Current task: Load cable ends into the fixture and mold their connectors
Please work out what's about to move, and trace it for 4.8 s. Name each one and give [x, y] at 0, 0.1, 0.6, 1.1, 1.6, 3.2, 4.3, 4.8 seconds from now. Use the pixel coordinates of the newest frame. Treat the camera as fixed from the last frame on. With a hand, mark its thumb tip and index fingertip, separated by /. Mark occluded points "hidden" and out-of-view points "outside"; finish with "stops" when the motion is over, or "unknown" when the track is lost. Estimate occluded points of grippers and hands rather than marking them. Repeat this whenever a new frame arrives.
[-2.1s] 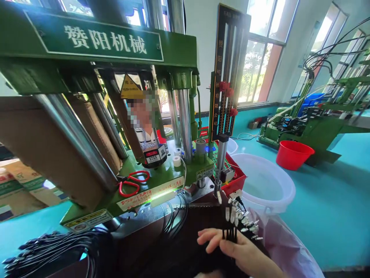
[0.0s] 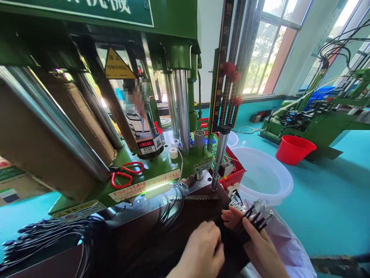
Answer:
bunch of black cables with bare metal plugs: [243, 234] [242, 239] [223, 253] [198, 233] [192, 235] [211, 246] [208, 246] [207, 247]
slotted metal fixture bar: [192, 198] [192, 198] [192, 198] [201, 199] [205, 210] hidden [211, 220] [213, 219]
left hand: [215, 247]/[219, 249] [225, 277]/[226, 277] [228, 257]/[235, 277] [202, 222]/[208, 232] [203, 224]/[201, 233] [220, 238]/[221, 239] [212, 232]/[216, 246] [208, 227]/[205, 249]
right hand: [244, 218]/[232, 210] [241, 226]/[227, 222] [216, 213]/[200, 205] [202, 204]/[194, 196] [223, 221]/[215, 221] unknown

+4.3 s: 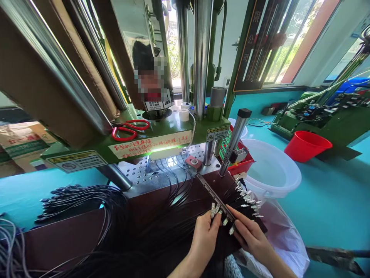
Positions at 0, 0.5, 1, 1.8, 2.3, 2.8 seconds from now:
bunch of black cables with bare metal plugs: [215, 222] [214, 223] [214, 224] [210, 227] [210, 223] [207, 225]
slotted metal fixture bar: [219, 201] [221, 200] [219, 203] [216, 206] [217, 205] [213, 208]
left hand: [220, 211]/[223, 223] [217, 206]/[213, 224] [214, 205]/[213, 222] [213, 206]/[202, 226] [200, 196]/[199, 206] [200, 198]/[197, 206]

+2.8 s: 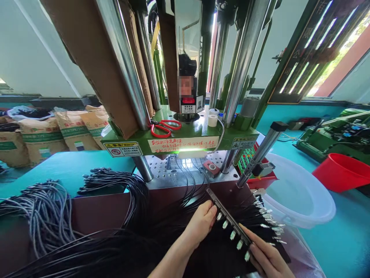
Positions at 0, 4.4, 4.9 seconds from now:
bunch of black cables with bare metal plugs: [223, 236] [217, 212] hidden
slotted metal fixture bar: [230, 219] [229, 203] hidden
bunch of black cables with molded plugs: [192, 188] [98, 193] [113, 182]
left hand: [217, 205]/[214, 213] [80, 194]/[102, 197] unknown
right hand: [251, 242]/[240, 226] [208, 156]/[207, 161] unknown

